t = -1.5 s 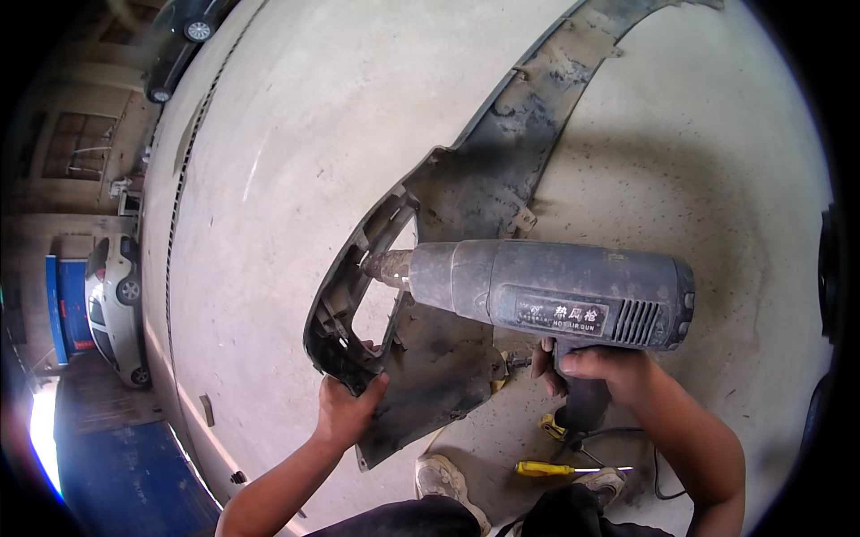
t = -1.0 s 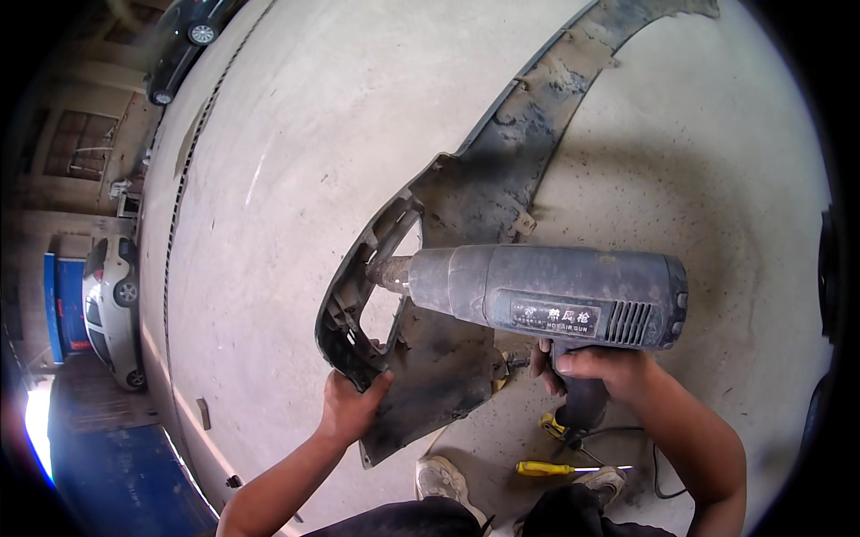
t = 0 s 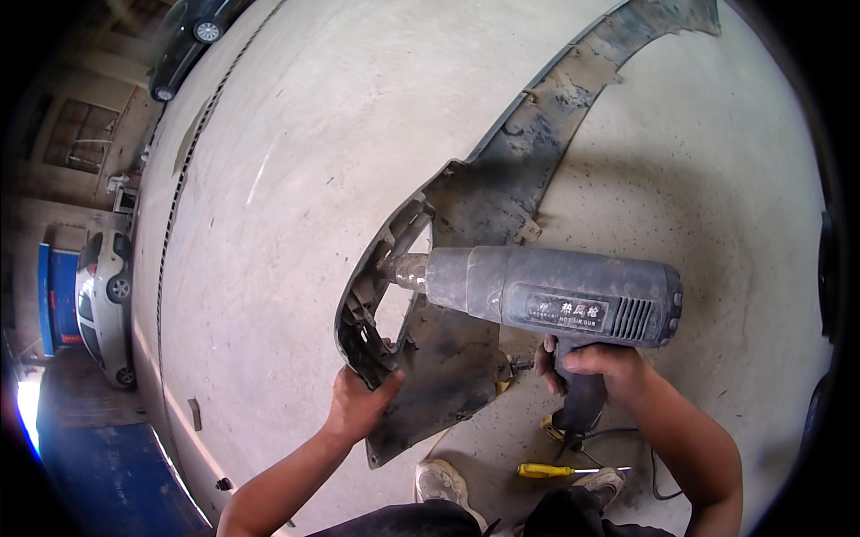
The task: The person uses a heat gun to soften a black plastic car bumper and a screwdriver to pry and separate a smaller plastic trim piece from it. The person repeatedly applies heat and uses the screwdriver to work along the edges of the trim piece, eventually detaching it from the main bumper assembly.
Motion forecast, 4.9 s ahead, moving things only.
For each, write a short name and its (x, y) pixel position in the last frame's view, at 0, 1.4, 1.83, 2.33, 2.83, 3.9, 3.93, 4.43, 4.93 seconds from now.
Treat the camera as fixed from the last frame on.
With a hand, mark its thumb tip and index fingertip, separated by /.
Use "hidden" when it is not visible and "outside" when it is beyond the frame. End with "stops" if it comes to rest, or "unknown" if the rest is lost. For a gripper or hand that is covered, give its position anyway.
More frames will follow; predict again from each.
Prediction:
grey heat gun: (548, 293) (548, 283) (543, 289) (544, 294) (604, 299) (579, 306) (575, 312) (541, 336) (534, 321)
black plastic car bumper: (500, 185) (499, 186) (499, 186) (500, 186) (474, 202) (484, 197) stops
left hand: (400, 375)/(386, 348) (401, 376)/(388, 348) (402, 376)/(388, 347) (402, 377)/(388, 348) (399, 384)/(388, 350) (364, 423)/(370, 386) (365, 421)/(369, 384) (360, 407)/(356, 382) (363, 409)/(357, 385)
right hand: (570, 366)/(549, 347) (573, 354)/(551, 336) (567, 362)/(546, 343) (573, 368)/(549, 348) (628, 365)/(618, 344) (604, 382)/(585, 362) (599, 384)/(580, 363) (550, 408)/(529, 386) (544, 391)/(525, 368)

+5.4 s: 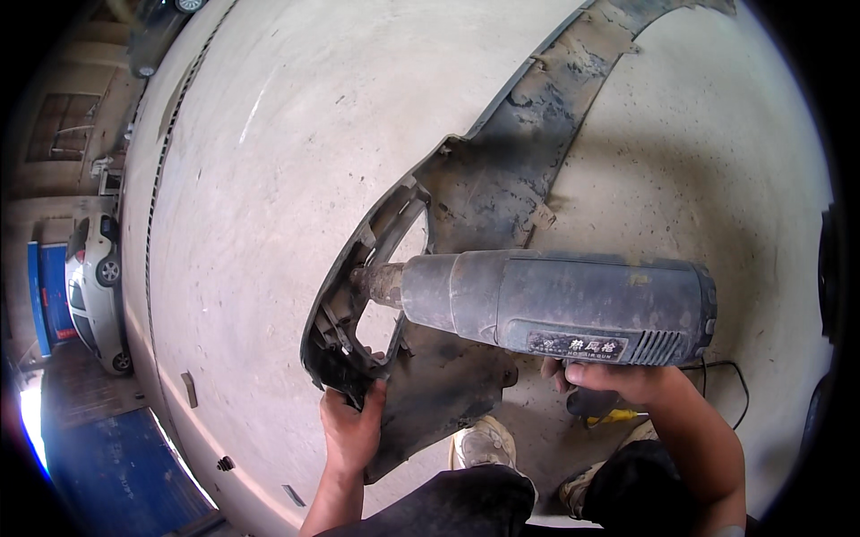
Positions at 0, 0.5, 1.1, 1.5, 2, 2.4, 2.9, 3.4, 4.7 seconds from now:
grey heat gun: (554, 306) (560, 288) (557, 304) (555, 301) (555, 304) (553, 306) (556, 295) (554, 306) (594, 249)
black plastic car bumper: (499, 170) (499, 170) (500, 170) (500, 171) (499, 171) (499, 170) (502, 171) (501, 172) (472, 170)
left hand: (379, 382)/(376, 361) (379, 384)/(375, 361) (380, 384)/(378, 363) (380, 384)/(378, 363) (380, 384)/(375, 361) (381, 384)/(374, 361) (379, 381)/(373, 360) (380, 383)/(378, 362) (407, 369)/(383, 343)
right hand: (565, 375)/(547, 348) (569, 359)/(554, 333) (569, 375)/(549, 339) (569, 377)/(545, 342) (563, 376)/(542, 349) (564, 377)/(542, 356) (564, 366)/(544, 344) (565, 375)/(545, 356) (630, 310)/(613, 293)

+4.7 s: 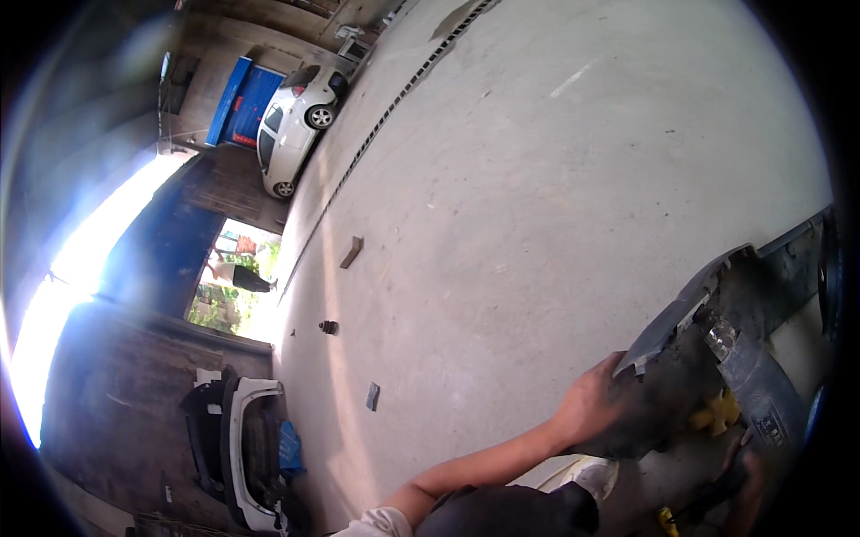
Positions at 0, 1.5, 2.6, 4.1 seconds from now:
grey heat gun: (763, 396) (758, 405) (760, 406) (754, 413)
right hand: (748, 457)/(748, 437) (736, 454)/(734, 435) (736, 453)/(735, 435) (730, 464)/(729, 444)

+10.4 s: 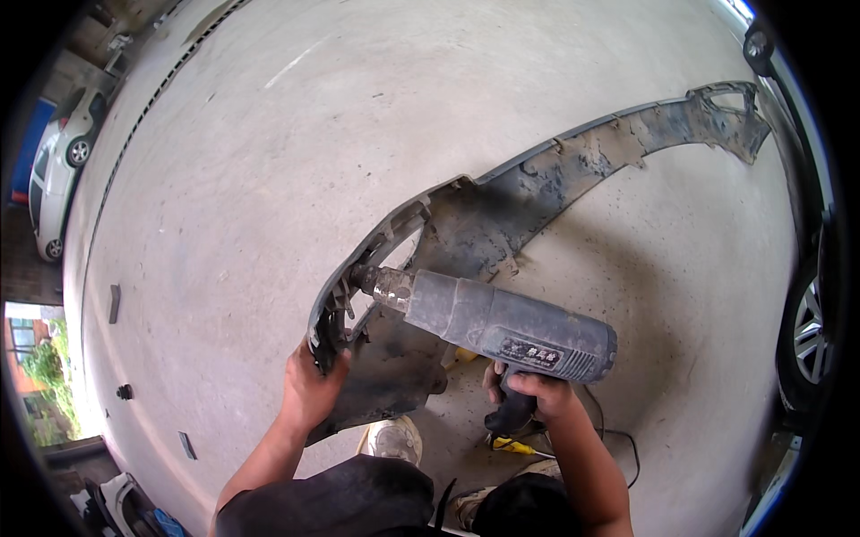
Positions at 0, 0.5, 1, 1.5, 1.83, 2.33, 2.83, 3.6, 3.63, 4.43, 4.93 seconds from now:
grey heat gun: (513, 329) (518, 311) (509, 324) (516, 310) (512, 321) (520, 318) (558, 314) (692, 322) (690, 330) (664, 358) (664, 358)
black plastic car bumper: (484, 216) (484, 217) (485, 217) (485, 216) (485, 217) (477, 212) (445, 213) (485, 213) (487, 218) (485, 218) (496, 226)
black and yellow handled screwdriver: hidden hidden hidden hidden hidden hidden hidden (538, 417) (538, 417) (538, 417) (558, 396)
left hand: (345, 355)/(334, 339) (345, 354)/(337, 336) (344, 355)/(337, 335) (343, 356)/(337, 337) (343, 355)/(336, 337) (350, 360)/(336, 332) (365, 375)/(356, 338) (340, 357)/(341, 330) (337, 355)/(340, 329) (346, 343)/(352, 329) (356, 377)/(352, 304)
right hand: (514, 382)/(500, 367) (514, 364)/(500, 350) (508, 380)/(494, 363) (512, 364)/(497, 351) (511, 377)/(496, 362) (525, 372)/(510, 358) (574, 367)/(553, 360) (687, 339)/(674, 334) (685, 345)/(672, 339) (536, 406)/(556, 393) (513, 420)/(513, 413)

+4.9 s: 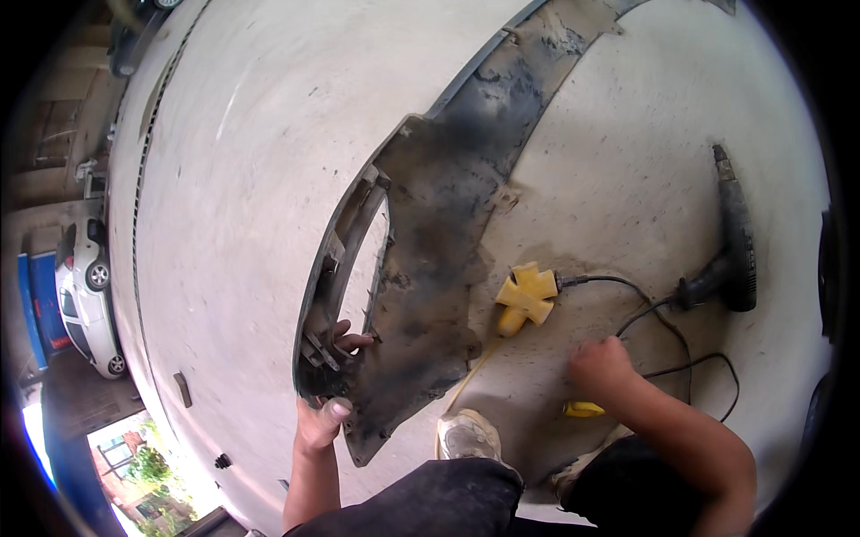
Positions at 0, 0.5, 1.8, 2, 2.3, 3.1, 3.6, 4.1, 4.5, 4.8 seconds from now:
black plastic car bumper: (454, 164) (459, 166) (450, 171) (447, 171) (451, 164) (398, 159) (398, 158) (395, 158) (391, 161) (399, 156)
black and yellow handled screwdriver: (616, 347) (633, 308) (378, 414) (377, 420) (391, 423) (513, 419) (509, 421) (510, 427) (522, 424) (527, 421)
left hand: (340, 410)/(335, 322) (283, 421)/(329, 321) (266, 433)/(332, 346) (276, 435)/(338, 351) (301, 440)/(348, 359) (407, 427)/(406, 380) (415, 431)/(409, 386) (419, 428)/(415, 378) (420, 432)/(412, 377) (424, 433)/(411, 388)
right hand: (583, 375)/(581, 365) (657, 384)/(656, 304) (416, 438)/(392, 384) (410, 446)/(387, 388) (420, 454)/(393, 392) (485, 376)/(492, 387) (486, 381)/(501, 396) (483, 386)/(498, 395) (499, 384)/(512, 395) (506, 391)/(511, 392)

